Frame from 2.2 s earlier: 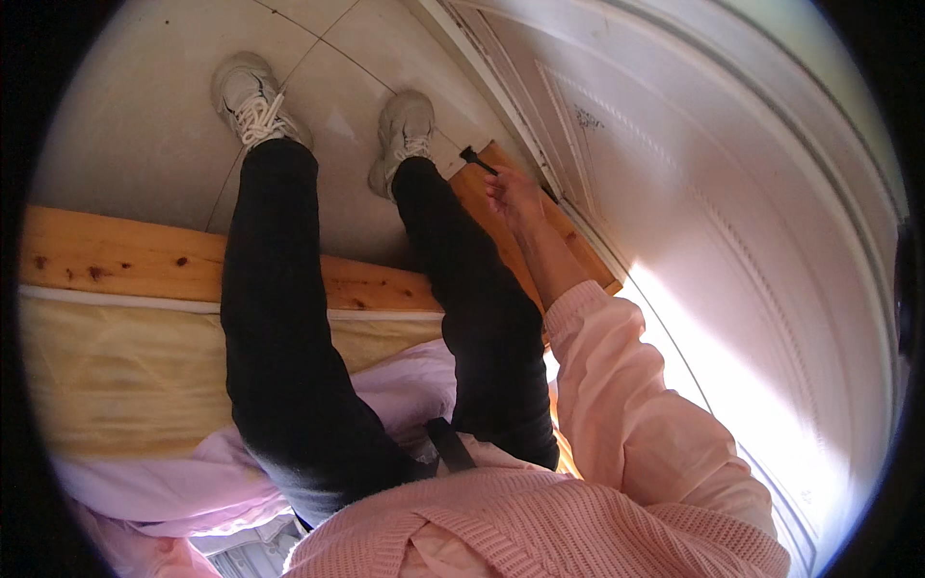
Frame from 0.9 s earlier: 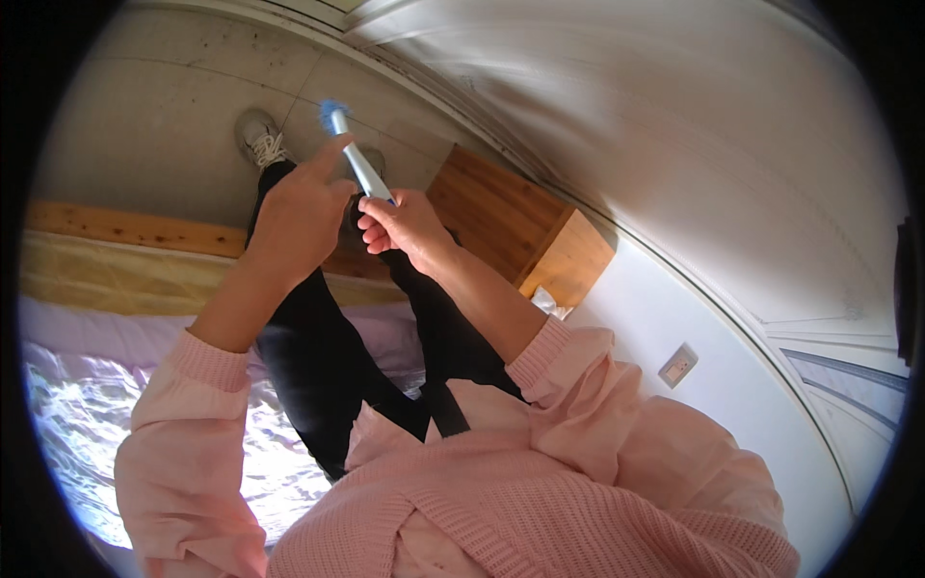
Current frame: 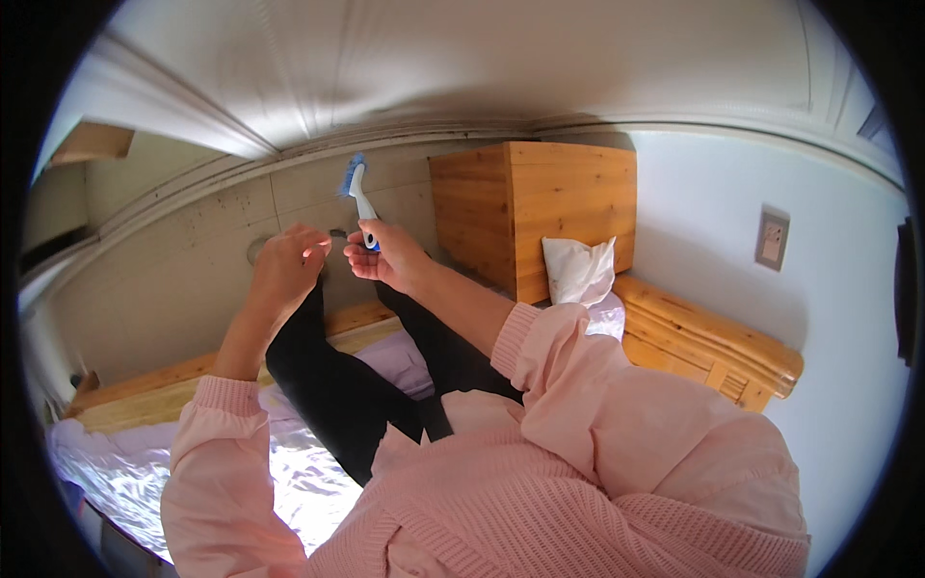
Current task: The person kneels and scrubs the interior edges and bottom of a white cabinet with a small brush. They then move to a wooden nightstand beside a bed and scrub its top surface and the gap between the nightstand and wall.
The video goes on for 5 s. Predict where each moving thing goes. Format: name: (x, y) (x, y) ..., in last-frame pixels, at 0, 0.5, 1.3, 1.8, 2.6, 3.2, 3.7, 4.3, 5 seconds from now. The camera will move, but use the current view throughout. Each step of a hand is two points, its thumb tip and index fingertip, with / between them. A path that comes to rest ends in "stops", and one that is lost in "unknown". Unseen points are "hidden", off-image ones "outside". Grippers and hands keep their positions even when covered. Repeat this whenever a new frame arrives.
small black brush: (343, 236) (380, 202) (546, 198) (611, 182) (610, 191) (620, 196) stops
white scrub brush with blue bristles: (360, 198) (403, 178) (479, 113) (483, 111) (495, 133) (530, 140) (496, 137) (554, 139) (541, 147)
left hand: (317, 250)/(325, 240) (367, 192)/(362, 221) (465, 131)/(456, 126) (472, 117)/(464, 106) (483, 139)/(492, 129) (511, 141)/(520, 140) (485, 144)/(483, 144) (535, 143)/(549, 138) (525, 147)/(532, 143)
right hand: (362, 220)/(354, 238) (382, 202)/(363, 215) (521, 217)/(529, 206) (590, 196)/(602, 184) (585, 204)/(602, 190) (596, 204)/(605, 193) stops

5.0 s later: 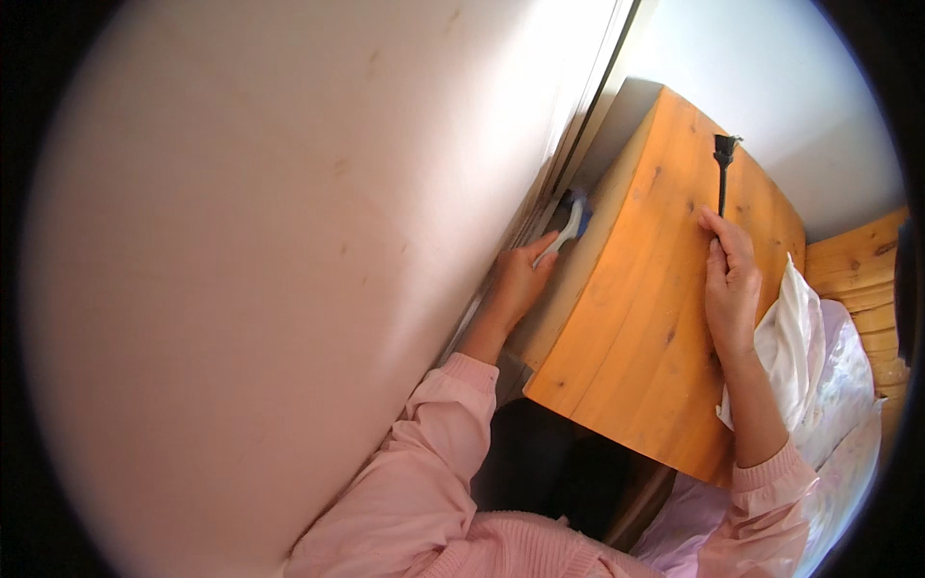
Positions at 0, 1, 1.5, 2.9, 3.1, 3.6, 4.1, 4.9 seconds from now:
white scrub brush with blue bristles: (568, 231) (575, 186) (551, 211) (534, 240) (553, 220) (549, 218) (505, 299) (552, 213)
left hand: (554, 260)/(555, 239) (567, 219)/(568, 199) (547, 234)/(545, 220) (537, 250)/(535, 246) (548, 247)/(549, 240) (552, 238)/(551, 240) (504, 321)/(505, 316) (553, 235)/(549, 229)

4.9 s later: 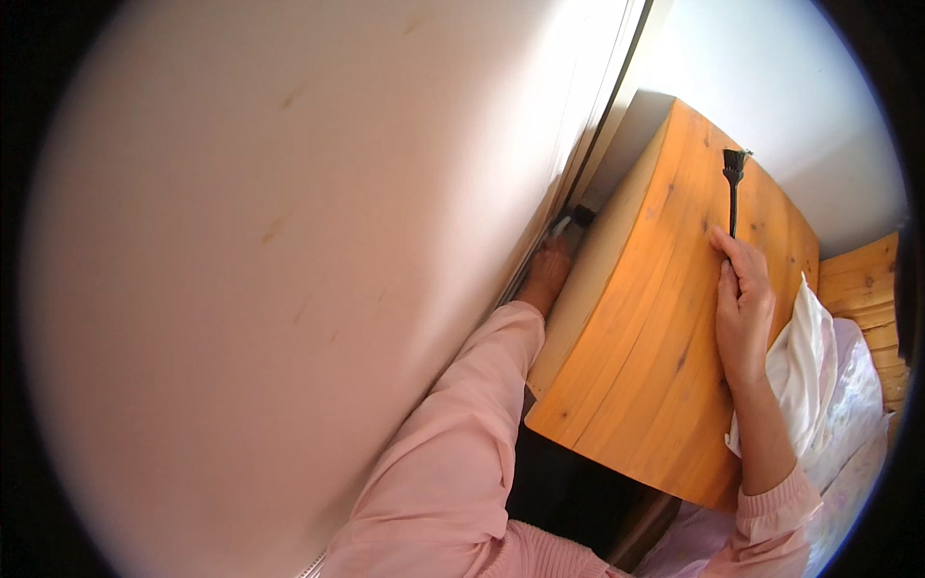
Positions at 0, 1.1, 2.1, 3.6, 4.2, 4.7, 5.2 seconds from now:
small black brush: (733, 204) (732, 200) (722, 201) (612, 310) (566, 288) (587, 280) (573, 274)
white scrub brush with blue bristles: (558, 228) (515, 314) (536, 261) (571, 354) (608, 258) (629, 254) (620, 256)
left hand: (559, 250)/(555, 244) (512, 337)/(513, 331) (530, 285)/(528, 281) (556, 410)/(580, 382) (597, 281)/(611, 283) (624, 282)/(625, 271) (611, 284)/(619, 275)
right hand: (732, 264)/(721, 236) (730, 259)/(720, 231) (723, 264)/(712, 234) (602, 364)/(605, 319) (644, 379)/(680, 304) (792, 383)/(797, 349) unknown

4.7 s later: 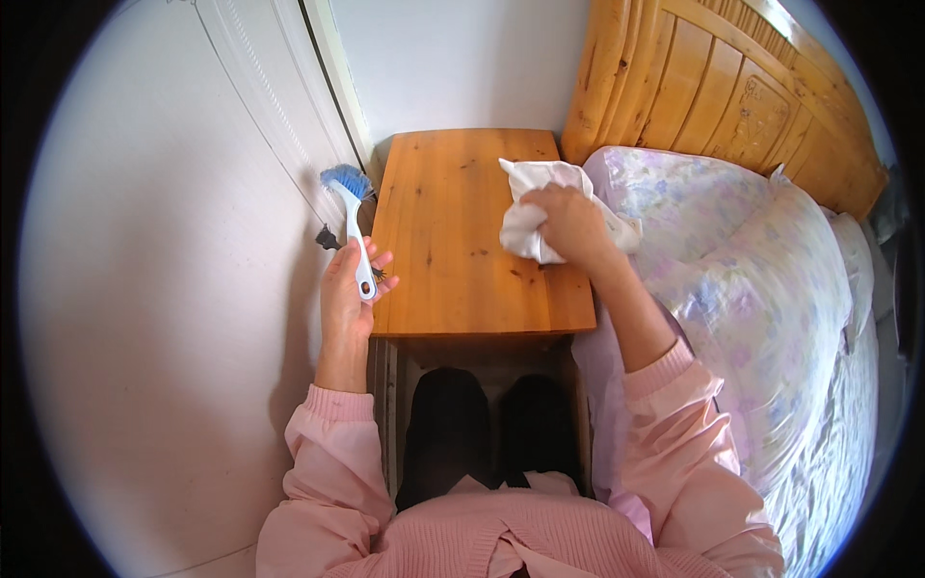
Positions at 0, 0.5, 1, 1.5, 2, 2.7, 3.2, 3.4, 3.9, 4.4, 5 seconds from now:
small black brush: (343, 250) (337, 252) (336, 259) (345, 252) (332, 265) (331, 266) (332, 267) (329, 268) (322, 270) stops
white scrub brush with blue bristles: (354, 228) (353, 232) (355, 243) (400, 199) (500, 140) (394, 146) (421, 132) (380, 200) (386, 212) (375, 196) (405, 168)
white cloth bag: (556, 214) (636, 123) (638, 191) stops
left hand: (352, 239)/(366, 238) (352, 245)/(365, 242) (357, 253)/(369, 246) (365, 249)/(373, 239) (353, 271)/(354, 252) (354, 272)/(351, 252) (355, 273)/(351, 252) (353, 272)/(347, 251) (346, 270)/(337, 252) stops
right hand: (548, 219)/(530, 198) (656, 100)/(628, 76) (449, 279)/(444, 242) (418, 242)/(417, 198) (500, 153)/(505, 156) (416, 141)/(417, 153) (422, 133)/(426, 139) (410, 177)/(411, 179) (411, 206)/(411, 213) (412, 181)/(412, 193) (425, 162)/(421, 175)

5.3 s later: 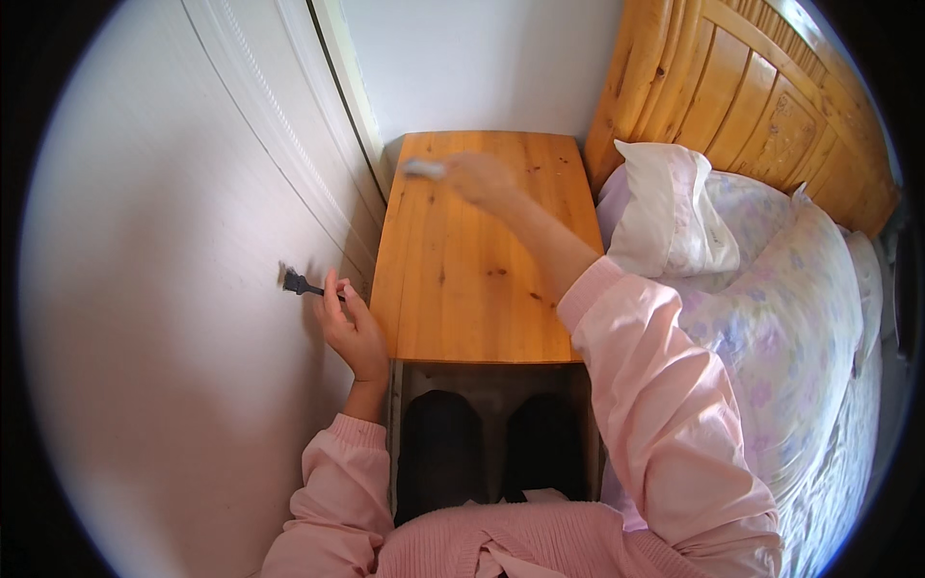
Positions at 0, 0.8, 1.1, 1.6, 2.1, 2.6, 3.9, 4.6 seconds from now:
small black brush: (317, 290) (319, 292) (320, 291) (316, 288) (324, 303) (324, 300) (299, 351) (288, 363)
white scrub brush with blue bristles: (434, 171) (441, 132) (387, 179) (447, 219) (436, 242) (559, 169) (538, 253) (371, 346)
left hand: (348, 288)/(333, 269) (352, 292)/(335, 270) (354, 292)/(337, 271) (346, 286)/(330, 266) (350, 300)/(334, 280) (354, 296)/(332, 279) (330, 349)/(305, 323) (318, 361)/(295, 329)
right hand: (448, 167)/(452, 175) (451, 139)/(454, 143) (399, 168)/(409, 172) (467, 229)/(465, 227) (458, 252)/(464, 258) (566, 189)/(570, 194) (545, 266)/(549, 267) (410, 364)/(417, 366)

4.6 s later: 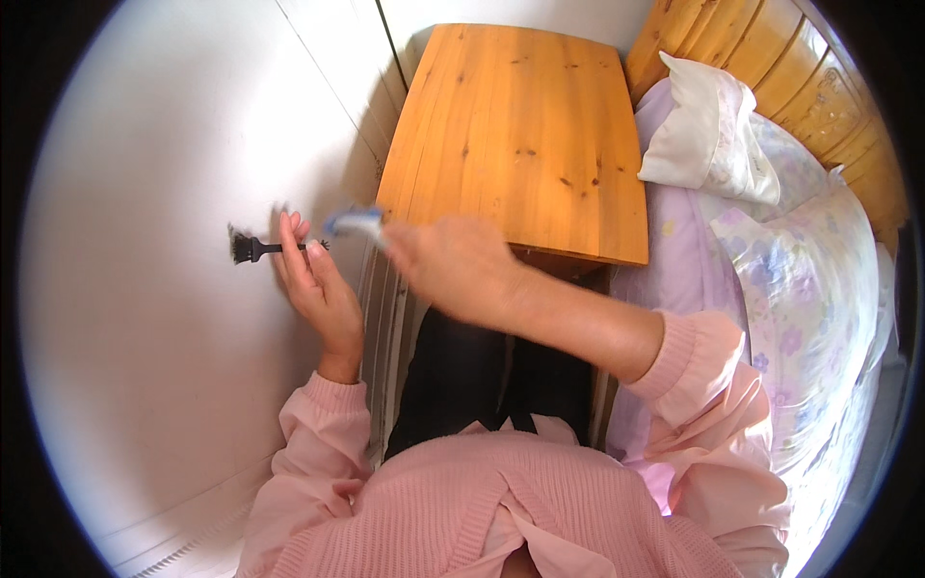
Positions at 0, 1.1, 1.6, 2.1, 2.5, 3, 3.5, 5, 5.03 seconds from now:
small black brush: (276, 249) (277, 229) (288, 204) (383, 118) (377, 101) (515, 50) (528, 50) stops
white scrub brush with blue bristles: (371, 230) (597, 135) (406, 147) (367, 103) (356, 114) (394, 147) (432, 187) (418, 212) (421, 203)
left hand: (310, 246)/(287, 211) (320, 226)/(293, 194) (341, 201)/(312, 167) (411, 139)/(415, 120) (369, 132)/(384, 137) (400, 165)/(385, 153) (439, 199)/(428, 186) (426, 228)/(422, 222) (426, 218)/(421, 212)
right hand: (414, 252)/(422, 256) (613, 151)/(616, 151) (441, 197)/(429, 167) (401, 185)/(398, 186) (378, 131)/(377, 163) (516, 68)/(520, 93) (526, 69)/(525, 94) stops

